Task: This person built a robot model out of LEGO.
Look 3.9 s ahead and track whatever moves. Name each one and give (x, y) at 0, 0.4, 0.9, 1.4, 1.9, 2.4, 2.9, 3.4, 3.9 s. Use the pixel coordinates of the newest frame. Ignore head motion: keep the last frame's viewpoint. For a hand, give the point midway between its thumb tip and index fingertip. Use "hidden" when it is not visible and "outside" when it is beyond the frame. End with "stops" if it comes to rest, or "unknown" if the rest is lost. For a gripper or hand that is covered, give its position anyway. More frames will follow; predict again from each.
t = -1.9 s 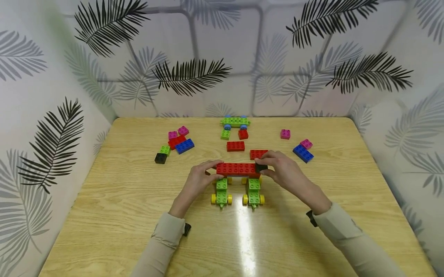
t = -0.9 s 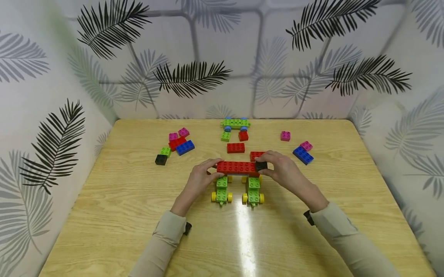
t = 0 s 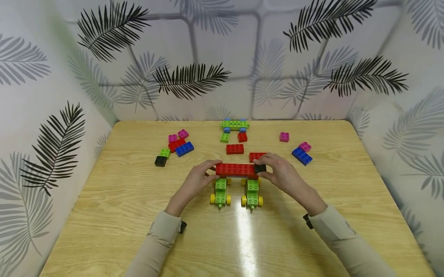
black square LEGO brick: (160, 162) (160, 162) (160, 162) (161, 161) (161, 160) (158, 161) (185, 152) (206, 160) (214, 163)
left hand: (222, 166) (222, 165) (195, 157) (169, 159) (168, 157) (166, 158) (191, 151) (211, 159) (219, 162)

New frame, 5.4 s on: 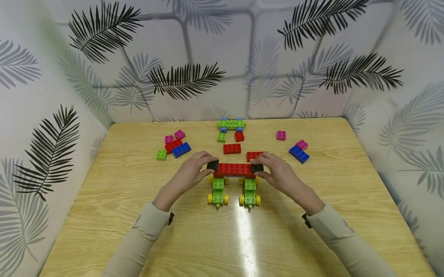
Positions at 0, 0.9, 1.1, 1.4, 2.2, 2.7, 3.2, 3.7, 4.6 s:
left hand: (218, 164) (218, 164) (217, 165) (217, 165) (221, 166) (222, 166) (219, 162) (171, 151) (170, 154)

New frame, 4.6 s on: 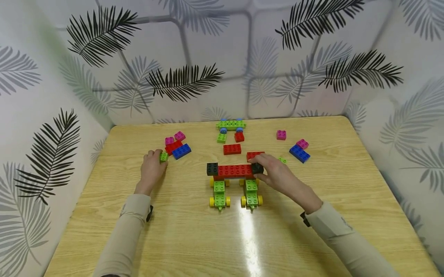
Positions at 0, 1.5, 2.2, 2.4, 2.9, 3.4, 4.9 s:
lime green square LEGO brick: (164, 156) (190, 155) (221, 165) (226, 167) (227, 169) stops
left hand: (170, 155) (199, 154) (227, 164) (232, 166) stops

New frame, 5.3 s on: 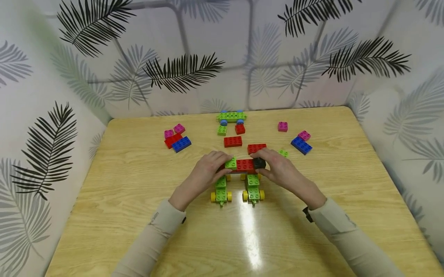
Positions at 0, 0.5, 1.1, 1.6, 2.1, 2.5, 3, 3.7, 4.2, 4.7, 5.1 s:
right hand: (253, 163) (252, 162) (272, 153) (278, 153) (278, 156) (279, 156) (278, 156) (277, 157) (276, 159) (274, 160) (272, 158)

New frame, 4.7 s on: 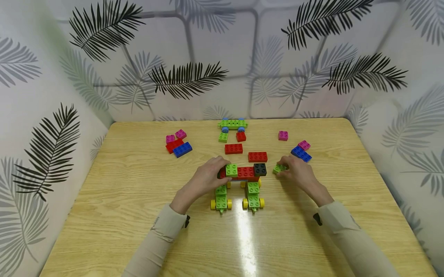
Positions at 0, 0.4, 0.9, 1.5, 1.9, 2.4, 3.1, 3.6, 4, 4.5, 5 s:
lime green square LEGO brick: (280, 168) (278, 166) (277, 165) (276, 163) (276, 161) (273, 158) (267, 157) (259, 161) (256, 164) stops
right hand: (274, 168) (273, 166) (274, 164) (272, 162) (272, 161) (271, 158) (265, 158) (258, 162) (254, 165) stops

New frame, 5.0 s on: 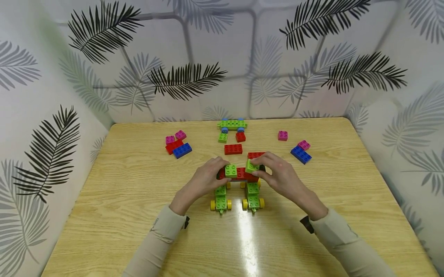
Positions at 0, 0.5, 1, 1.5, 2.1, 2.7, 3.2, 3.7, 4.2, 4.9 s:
lime green square LEGO brick: (252, 166) (251, 167) (249, 168) (245, 169) (243, 171) stops
right hand: (250, 167) (249, 167) (248, 168) (244, 169) stops

